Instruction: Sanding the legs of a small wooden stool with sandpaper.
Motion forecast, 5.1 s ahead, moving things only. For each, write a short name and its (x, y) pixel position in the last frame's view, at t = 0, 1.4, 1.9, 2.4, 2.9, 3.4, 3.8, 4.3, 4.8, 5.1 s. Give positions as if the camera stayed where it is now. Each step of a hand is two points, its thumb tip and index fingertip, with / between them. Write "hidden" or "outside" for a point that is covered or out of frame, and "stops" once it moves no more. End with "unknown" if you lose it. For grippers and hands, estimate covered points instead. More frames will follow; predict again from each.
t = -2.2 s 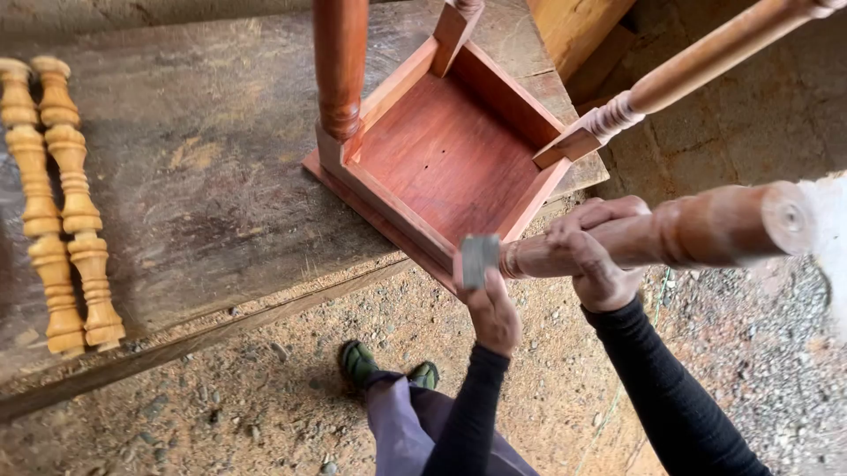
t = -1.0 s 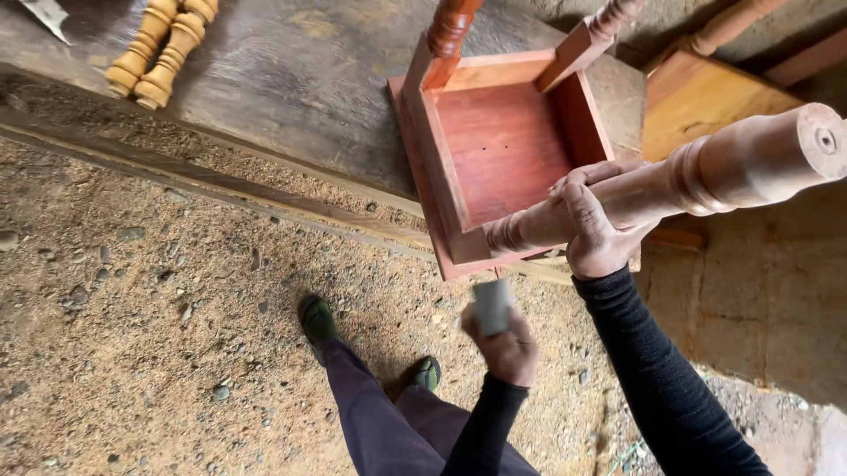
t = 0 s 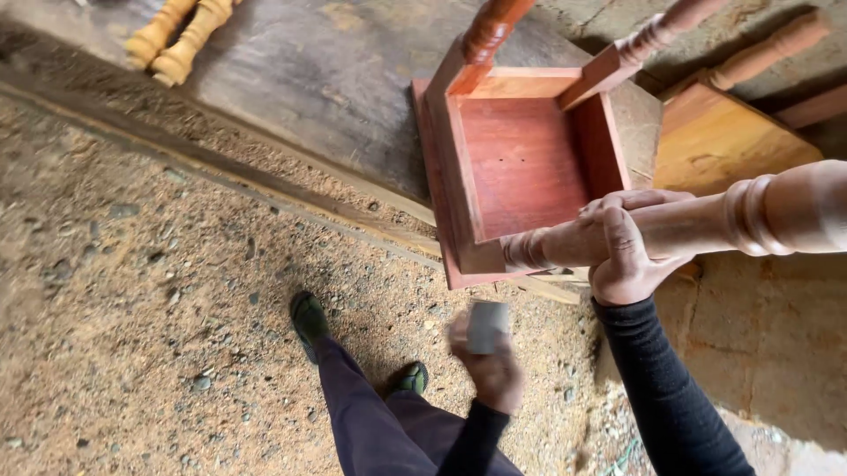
small wooden stool: (545, 164) (521, 106) (530, 105) (542, 112) (592, 136) (615, 154) (623, 87) (584, 46) (618, 97) (618, 101)
folded gray sandpaper: (487, 327) (520, 198) (518, 194) (506, 218) (558, 278) (499, 194) (533, 179) (534, 177) (497, 197) (513, 186)
left hand: (499, 329)/(469, 307) (518, 214)/(525, 213) (517, 211)/(527, 215) (513, 235)/(516, 235) (571, 304)/(555, 281) (498, 218)/(494, 247) (537, 201)/(547, 191) (524, 219)/(520, 197) (506, 213)/(511, 219) (525, 200)/(516, 216)
right hand: (612, 207)/(643, 199) (604, 203)/(637, 187) (602, 198)/(632, 186) (599, 192)/(629, 179) (614, 196)/(635, 185) (707, 140)/(752, 122) (794, 115)/(824, 120) (766, 111)/(765, 116) (682, 128)/(734, 121) (700, 126)/(737, 126)

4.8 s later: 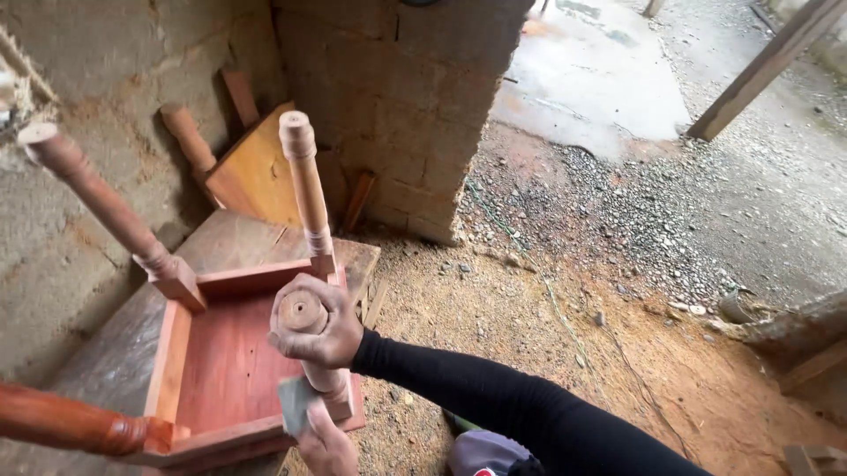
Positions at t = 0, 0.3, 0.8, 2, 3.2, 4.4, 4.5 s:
small wooden stool: (238, 350) (242, 356) (231, 357) (264, 296) (243, 298) (294, 251) (295, 253)
folded gray sandpaper: (298, 403) (290, 387) (306, 415) (285, 388) (386, 423) (316, 316) (338, 307)
left hand: (313, 400)/(319, 387) (305, 382)/(318, 381) (319, 415)/(321, 401) (275, 388)/(269, 383) (386, 427)/(373, 463) (333, 251)/(308, 241) (334, 249)/(307, 241)
right hand: (274, 337)/(278, 306) (275, 337)/(281, 310) (283, 332)/(288, 305) (288, 326)/(295, 297) (394, 433)/(352, 426) (327, 314)/(300, 319) (353, 309)/(319, 301)

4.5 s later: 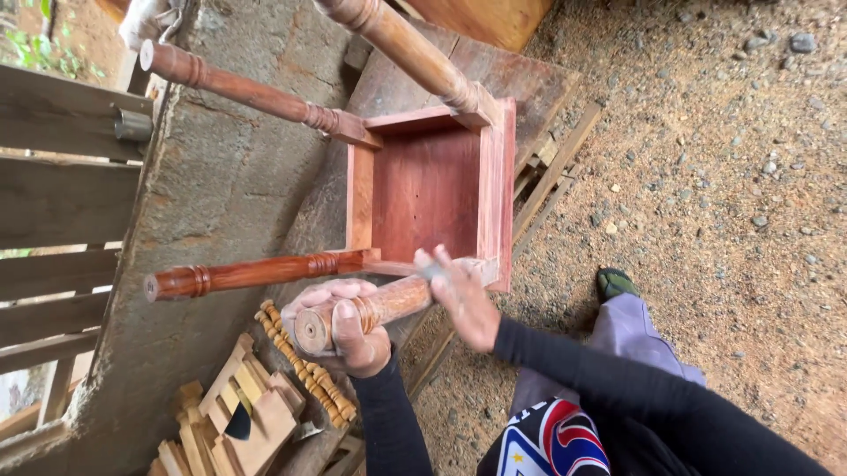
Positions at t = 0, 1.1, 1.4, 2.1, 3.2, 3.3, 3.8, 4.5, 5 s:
small wooden stool: (394, 198) (405, 226) (408, 222) (407, 225) (408, 222) (407, 220) (401, 198) (365, 218) (372, 225)
folded gray sandpaper: (431, 271) (458, 260) (468, 288) (467, 261) (479, 284) (475, 261) (466, 272) (474, 237) (465, 259)
left hand: (342, 306)/(318, 294) (347, 302)/(337, 296) (349, 296)/(337, 288) (355, 286)/(333, 276) (365, 286)/(330, 271) (367, 284)/(329, 269) (378, 286)/(360, 261) (395, 253)/(381, 231) (389, 251)/(379, 231)
right hand: (440, 283)/(420, 256) (461, 268)/(454, 246) (469, 301)/(461, 273) (470, 270)/(468, 248) (479, 298)/(482, 274) (476, 268)/(473, 247) (463, 279)/(478, 249) (470, 251)/(476, 229) (456, 268)/(470, 248)

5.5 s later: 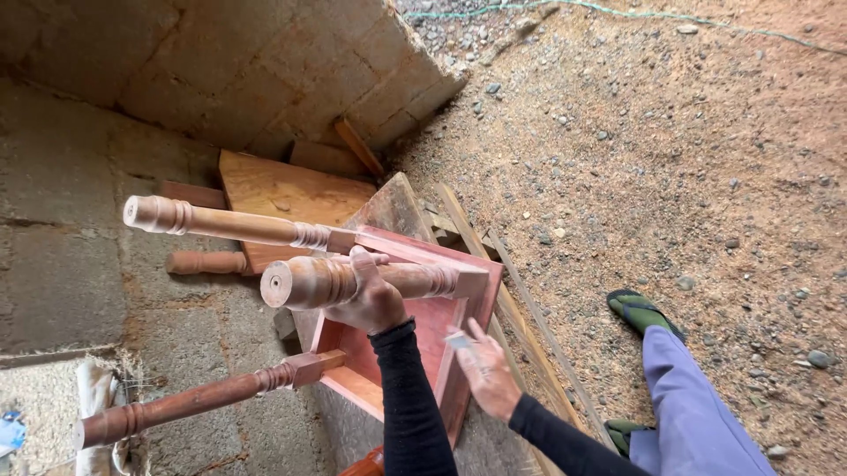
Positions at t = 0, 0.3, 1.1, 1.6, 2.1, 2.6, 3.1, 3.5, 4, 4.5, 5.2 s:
small wooden stool: (371, 324) (367, 328) (358, 330) (346, 315) (335, 307) (338, 305) (350, 278) (355, 271) (359, 262) (355, 258) (356, 295)
folded gray sandpaper: (461, 344) (463, 278) (456, 289) (452, 276) (439, 255) (435, 240) (448, 272) (438, 246) (434, 251) (420, 242) (428, 339)
left hand: (357, 250)/(354, 253) (352, 250)/(347, 250) (361, 248)/(347, 246) (360, 243)/(342, 240) (357, 238)/(342, 239) (353, 242)/(335, 242) (352, 236)/(332, 240) (358, 230)/(336, 235) (355, 235)/(326, 244) (354, 235)/(328, 243) (366, 236)/(352, 236)
right hand: (457, 353)/(442, 339) (468, 280)/(464, 272) (451, 284)/(450, 279) (445, 265)/(440, 265) (429, 253)/(426, 249) (422, 246)/(427, 249) (437, 264)/(437, 267) (429, 243)/(430, 238) (425, 253)/(422, 248) (413, 247)/(410, 242) (421, 334)/(422, 328)

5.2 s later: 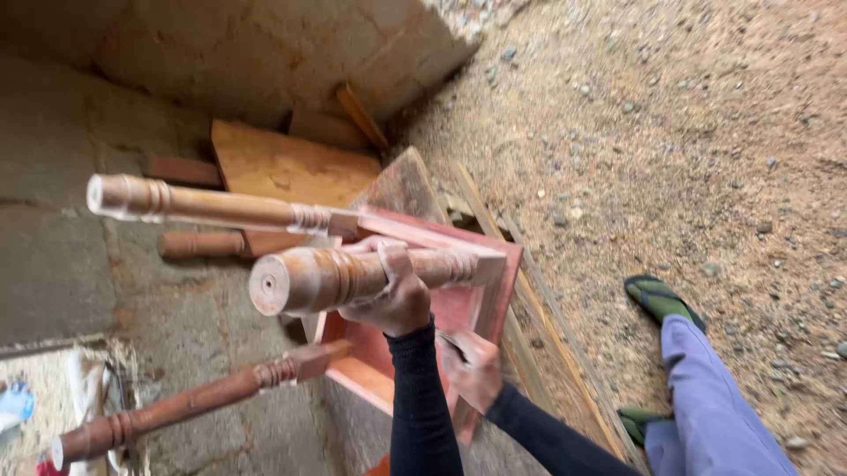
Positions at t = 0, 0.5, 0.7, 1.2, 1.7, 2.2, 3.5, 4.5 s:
small wooden stool: (377, 311) (392, 301) (394, 292) (379, 246) (349, 198) (341, 187) (336, 168) (336, 172)
folded gray sandpaper: (450, 346) (484, 255) (477, 257) (463, 241) (466, 236) (435, 226) (444, 219) (431, 227)
left hand: (389, 244)/(374, 243) (394, 247)/(377, 247) (391, 242)/(362, 244) (388, 239)/(358, 245) (391, 242)/(358, 248) (390, 232)/(359, 245) (384, 205)/(355, 217) (386, 205)/(362, 223)
right hand: (443, 341)/(443, 334) (476, 248)/(472, 240) (475, 257)/(469, 255) (454, 247)/(449, 243) (460, 236)/(455, 238) (424, 228)/(424, 232) (437, 226)/(436, 236) (423, 233)/(420, 238)

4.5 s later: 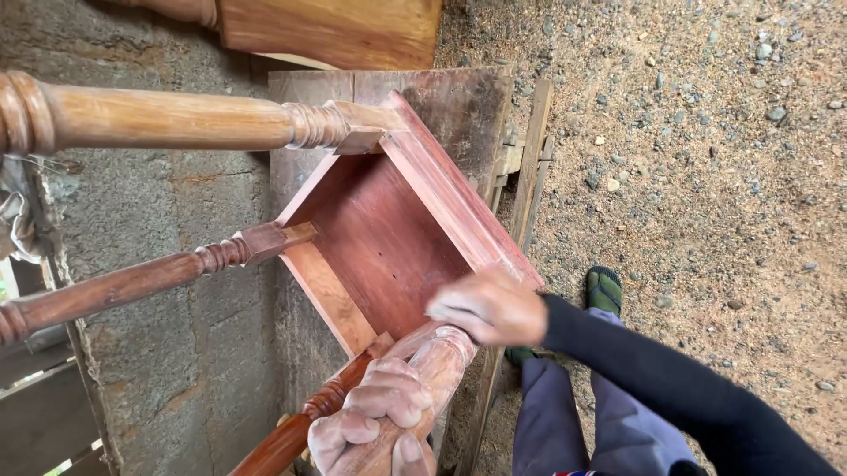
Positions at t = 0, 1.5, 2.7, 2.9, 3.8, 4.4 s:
small wooden stool: (364, 246) (364, 255) (374, 235) (371, 234) (289, 328) (303, 334)
folded gray sandpaper: (453, 312) (522, 344) (435, 295) (540, 347) (512, 288) (565, 434)
left hand: (407, 429)/(364, 424) (404, 413)/(362, 402) (418, 432)/(370, 426) (414, 422)/(369, 424) (402, 434)/(350, 420) (465, 390)/(437, 355)
right hand: (440, 318)/(433, 315) (502, 349)/(491, 345) (437, 302)/(433, 301) (517, 339)/(517, 342) (503, 294)/(500, 289) (561, 430)/(565, 419)

